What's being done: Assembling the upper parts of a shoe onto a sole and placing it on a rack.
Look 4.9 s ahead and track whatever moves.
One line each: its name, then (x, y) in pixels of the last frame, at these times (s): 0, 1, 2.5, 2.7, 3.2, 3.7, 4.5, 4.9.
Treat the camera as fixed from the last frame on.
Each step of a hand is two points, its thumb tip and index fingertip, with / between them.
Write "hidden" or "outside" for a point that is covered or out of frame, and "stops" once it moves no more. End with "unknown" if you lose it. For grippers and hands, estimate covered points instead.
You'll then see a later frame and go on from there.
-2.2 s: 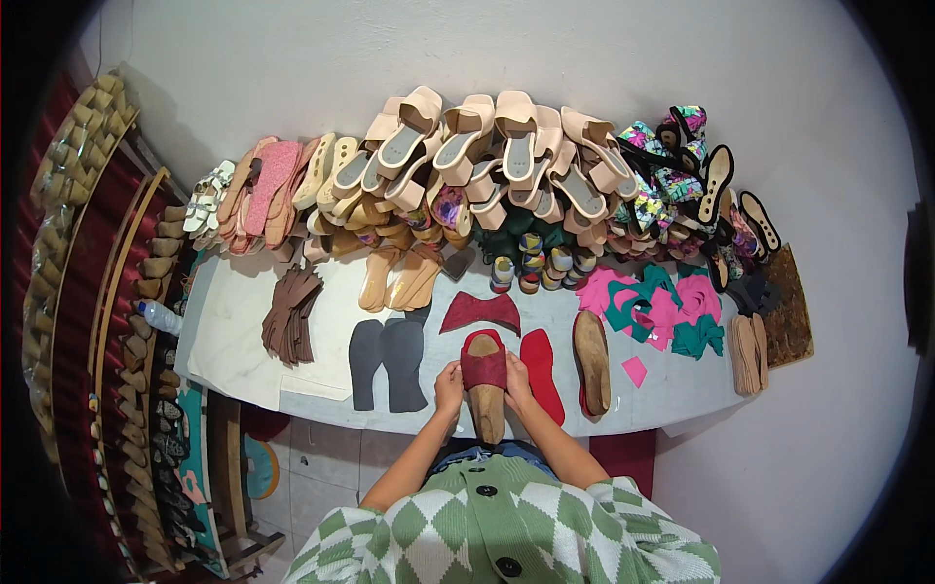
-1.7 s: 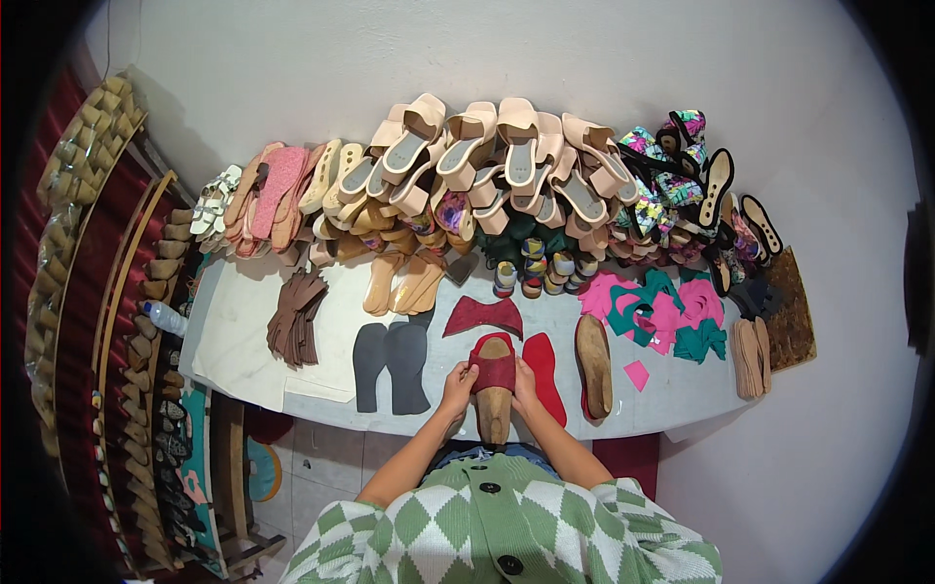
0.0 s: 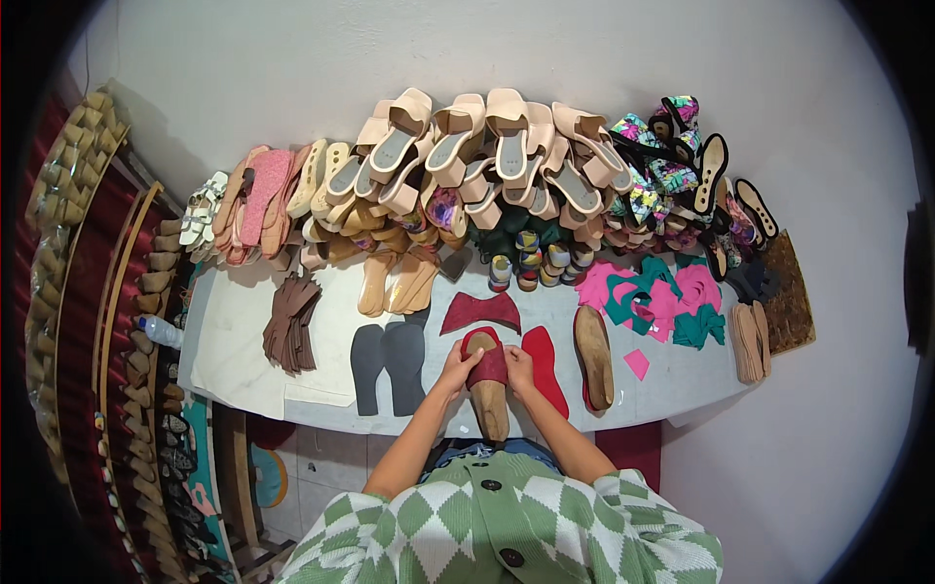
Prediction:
left hand: (482, 350)/(478, 341) (477, 360)/(470, 340) (476, 364)/(478, 358) (475, 359)/(477, 357) (472, 365)/(471, 355) (478, 380)/(463, 363) (475, 378)/(472, 368) (462, 366)/(472, 363)
right hand: (504, 348)/(496, 350) (500, 371)/(502, 357) (511, 366)/(508, 355) (509, 359)/(508, 351) (507, 371)/(505, 358) (499, 378)/(501, 359) (502, 381)/(497, 370) (491, 402)/(499, 358)

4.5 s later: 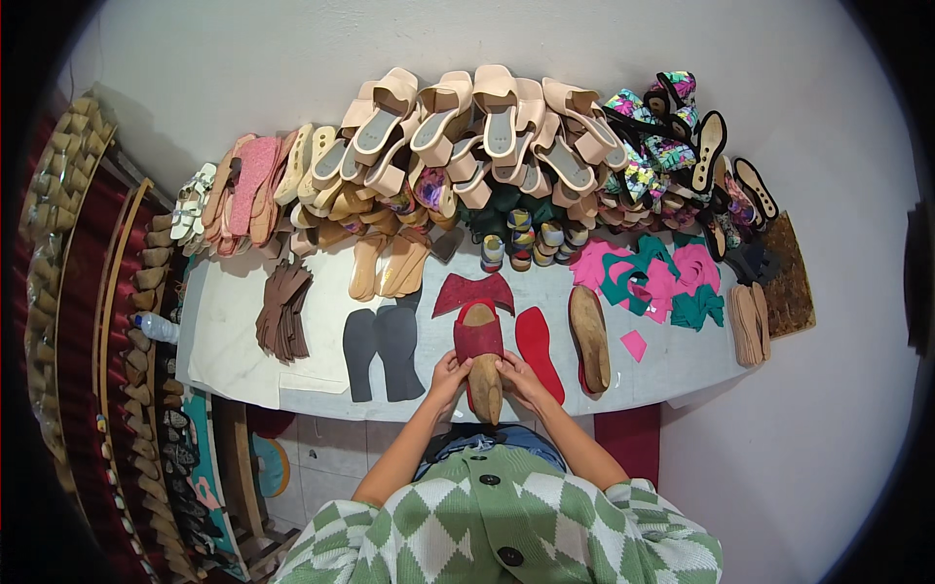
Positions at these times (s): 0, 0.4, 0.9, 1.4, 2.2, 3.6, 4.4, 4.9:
wooden shoe last with red upper and insole: (481, 359) (475, 349) (478, 347) (461, 348) (456, 364) (470, 368) stops
left hand: (469, 360)/(467, 350) (456, 348)/(467, 345) (468, 354)/(469, 342) (466, 342)/(459, 329) (459, 364)/(463, 359) (483, 382)/(453, 359) stops
right hand: (497, 364)/(492, 352) (485, 385)/(493, 340) (480, 394)/(495, 344) (472, 386)/(484, 345) (473, 398)/(475, 369) (488, 367)/(480, 360) (499, 363)/(497, 352) (496, 363)/(500, 335)

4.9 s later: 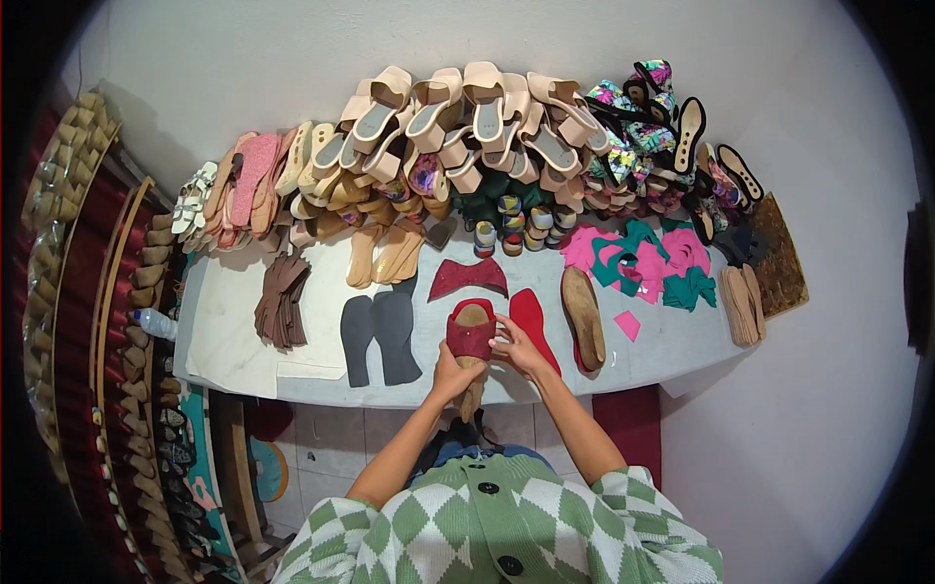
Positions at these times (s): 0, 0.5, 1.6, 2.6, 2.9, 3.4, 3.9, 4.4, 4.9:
wooden shoe last with red upper and insole: (469, 353) (464, 354) (464, 357) (444, 365) (450, 355) (479, 332) stops
left hand: (481, 367)/(452, 341) (479, 367)/(448, 341) (454, 340)/(443, 320) (456, 371)/(432, 317) (441, 355)/(439, 324) (458, 324)/(463, 317) (456, 321)/(462, 315) (461, 323)/(460, 310) (454, 310)/(458, 302)
right hand: (489, 342)/(493, 316) (485, 344)/(488, 315) (482, 336)/(482, 321) (471, 394)/(466, 362) (462, 398)/(458, 370) (482, 376)/(508, 355) stops

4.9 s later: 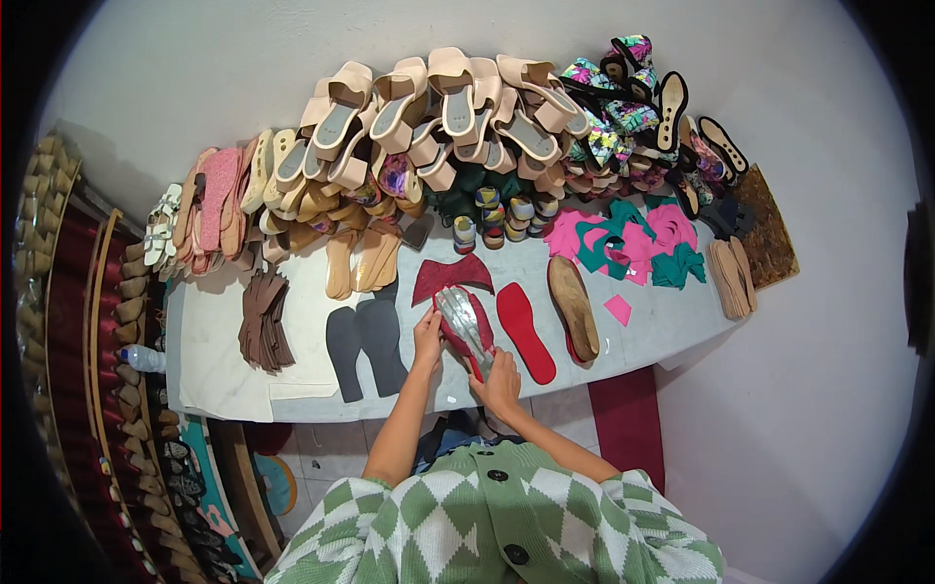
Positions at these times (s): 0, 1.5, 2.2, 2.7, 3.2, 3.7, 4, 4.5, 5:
wooden shoe last with red upper and insole: (466, 333) (460, 333) (446, 328) stops
plain gray outsole: (380, 345) (380, 345) (380, 345) (380, 345) (380, 345) (380, 345) (372, 341) (333, 346) (344, 348)
left hand: (440, 313)/(443, 303) (436, 304)/(433, 301) (421, 315)/(420, 307) (344, 360)/(334, 355) (343, 368)/(334, 364) (388, 359)/(362, 361) (386, 359)/(363, 360) (357, 364)/(324, 355) (404, 359)/(375, 351)
right hand: (472, 380)/(496, 352) (477, 312)/(475, 325) (459, 314)/(459, 317) (459, 314)/(458, 310) (458, 316)/(457, 312) (462, 313)/(460, 311) stops

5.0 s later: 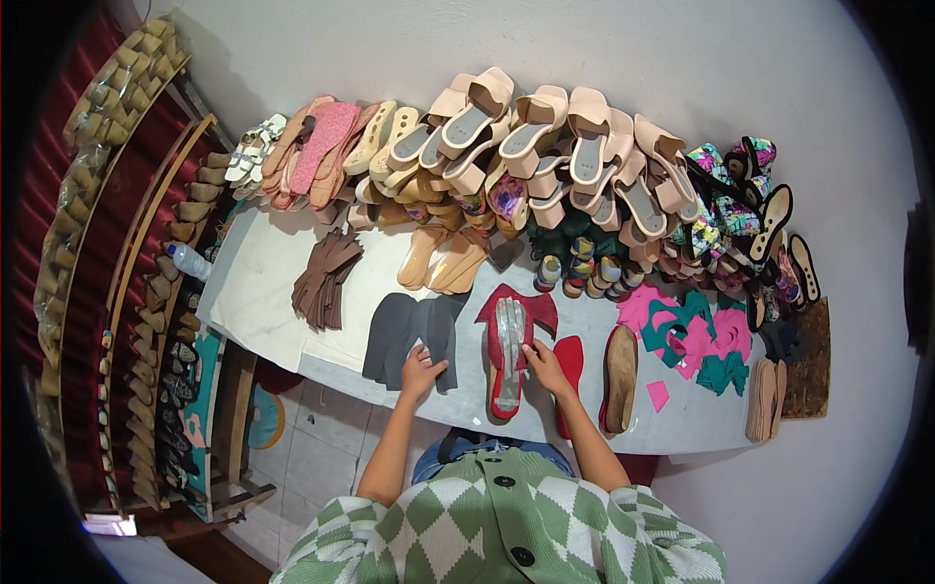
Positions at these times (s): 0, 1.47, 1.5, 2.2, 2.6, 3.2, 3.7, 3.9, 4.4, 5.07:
dark gray outsole with heel line: (456, 299) (458, 301) (456, 301) (470, 308) (467, 312) (487, 321) (501, 348) (501, 349) (501, 345) (509, 348)
left hand: (447, 366)/(423, 346) (456, 321)/(436, 305) (457, 321)/(436, 304) (464, 337)/(458, 315) (447, 336)/(434, 325) (487, 350)/(490, 345) (494, 377)/(491, 376) (498, 378)/(492, 376) (493, 345)/(484, 339) (495, 348)/(490, 331)
right hand: (524, 348)/(522, 344) (527, 347)/(522, 346) (528, 347)/(523, 347) (525, 348)/(522, 342) (523, 347)/(522, 344) (523, 347)/(520, 345) (522, 348)/(520, 341) (522, 348)/(521, 343) (525, 341)/(531, 324) (526, 329)/(527, 331)

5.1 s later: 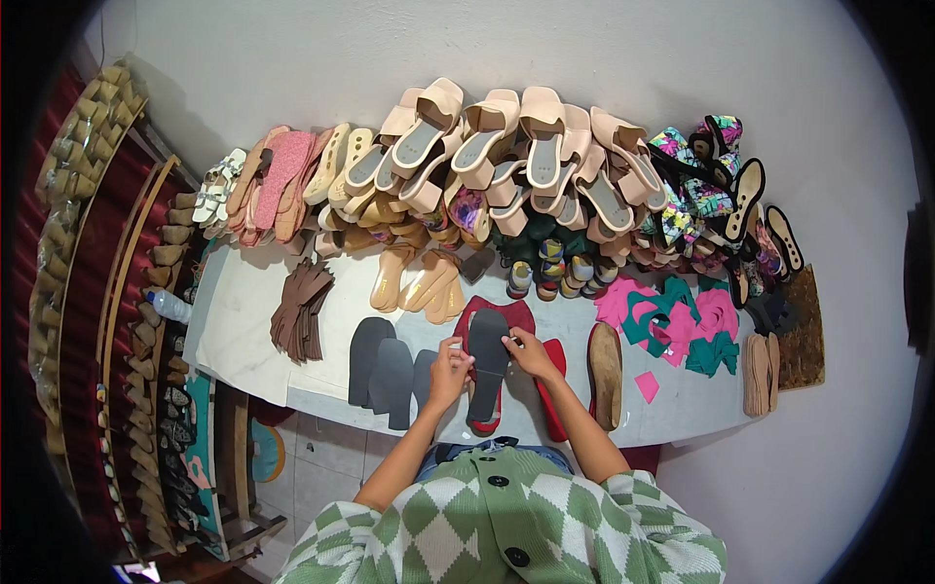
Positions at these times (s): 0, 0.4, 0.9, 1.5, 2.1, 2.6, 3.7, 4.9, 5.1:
left hand: (474, 362)/(467, 345) (464, 344)/(462, 322) (467, 329)/(470, 317) (469, 328)/(467, 323) (470, 320)/(473, 313) (456, 319)/(467, 317) (456, 332)/(451, 315) (472, 383)/(459, 350) (471, 381)/(459, 366)
right hand: (503, 339)/(504, 341) (499, 340)/(505, 340) (501, 338)/(509, 345) (497, 342)/(514, 347) (494, 335)/(502, 327) (483, 330)/(488, 336) (490, 329)/(487, 340) (499, 333)/(495, 340) (499, 332)/(497, 338)

